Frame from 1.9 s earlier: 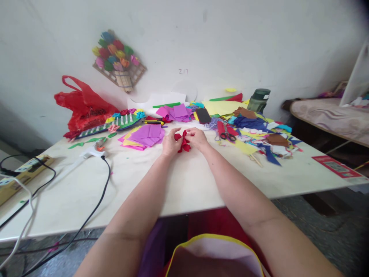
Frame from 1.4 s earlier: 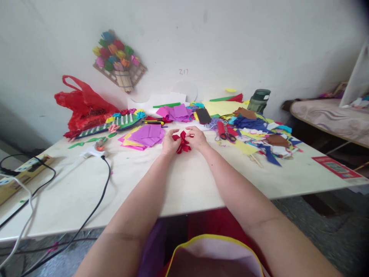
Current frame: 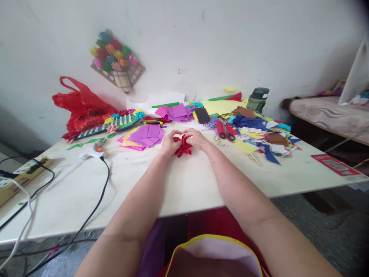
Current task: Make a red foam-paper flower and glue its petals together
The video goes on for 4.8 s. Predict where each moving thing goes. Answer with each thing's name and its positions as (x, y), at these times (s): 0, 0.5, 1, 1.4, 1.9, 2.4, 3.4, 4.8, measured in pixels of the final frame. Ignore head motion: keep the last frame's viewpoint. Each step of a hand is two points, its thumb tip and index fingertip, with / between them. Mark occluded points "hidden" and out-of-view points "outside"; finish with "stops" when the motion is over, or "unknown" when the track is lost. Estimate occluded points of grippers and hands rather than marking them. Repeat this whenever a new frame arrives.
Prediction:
left hand: (181, 143)/(181, 136) (180, 144)/(180, 141) (181, 133)/(179, 142) (188, 141)/(182, 140) (184, 146)/(181, 141) (185, 145)/(183, 141) (184, 146)/(183, 142) (185, 148)/(183, 145)

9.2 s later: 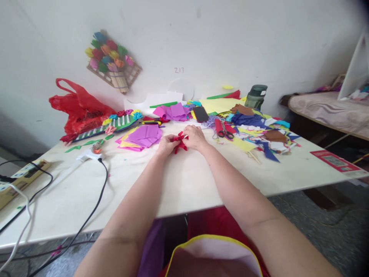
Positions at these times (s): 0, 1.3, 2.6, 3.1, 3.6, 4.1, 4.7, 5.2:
red foam-paper flower: (180, 142) (181, 142) (177, 134) (179, 137) (181, 143) (177, 137) (180, 139) (182, 140)
left hand: (181, 142)/(180, 140) (181, 143)/(181, 142) (170, 127)/(174, 132) (175, 132)/(169, 128) (180, 141)/(175, 130) (175, 136)/(169, 129) (181, 139)/(176, 133) (181, 139)/(174, 131)
right hand: (184, 138)/(181, 138) (183, 139)/(179, 141) (186, 135)/(184, 134) (186, 135)/(183, 134) (187, 139)/(182, 139) (185, 128)/(185, 131) (185, 136)/(184, 130) (187, 135)/(185, 129)

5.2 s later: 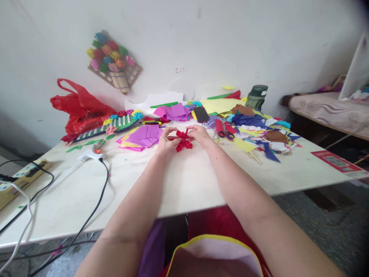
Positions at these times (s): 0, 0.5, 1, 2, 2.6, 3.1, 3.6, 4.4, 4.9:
left hand: (182, 140)/(175, 131) (182, 140)/(174, 134) (184, 143)/(181, 140) (184, 140)/(178, 137) stops

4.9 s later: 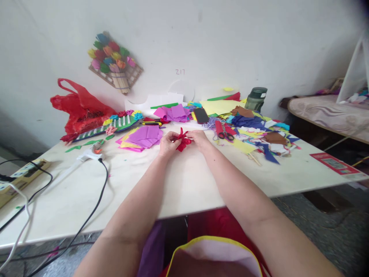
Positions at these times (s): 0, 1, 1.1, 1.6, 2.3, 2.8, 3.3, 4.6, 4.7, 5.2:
right hand: (186, 136)/(187, 135) (186, 135)/(186, 136) (186, 135)/(186, 136) (187, 137)/(186, 137) (187, 140)/(185, 138) (188, 140)/(183, 140) (187, 141)/(185, 143) (186, 139)/(186, 140) (186, 140)/(187, 141) (186, 141)/(184, 139)

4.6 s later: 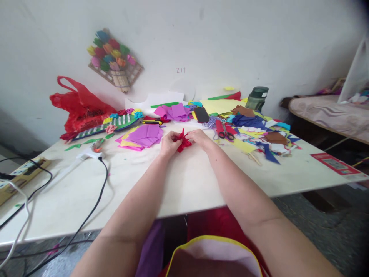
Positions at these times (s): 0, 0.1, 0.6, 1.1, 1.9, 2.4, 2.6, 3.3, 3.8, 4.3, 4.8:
red foam-paper flower: (183, 141) (183, 141) (184, 140) (182, 139) (181, 147) (181, 148) (181, 148) (181, 149) (182, 146) (181, 146) (182, 143)
left hand: (181, 141)/(180, 137) (181, 141)/(180, 137) (183, 141)/(180, 136) (182, 140)/(175, 127) (180, 137)/(178, 140) (178, 138)/(178, 141) (178, 139)/(177, 141) (178, 139)/(177, 142) (176, 138)/(177, 140) (178, 137)/(177, 139) (178, 130)/(176, 129)
right hand: (186, 138)/(186, 140) (187, 140)/(187, 140) (186, 140)/(184, 138) (185, 138)/(183, 138) (184, 141)/(180, 143) (184, 142)/(180, 145) (183, 143)/(181, 146) (182, 144)/(180, 145) (183, 142)/(180, 145) (183, 142)/(179, 143) (184, 138)/(183, 140)

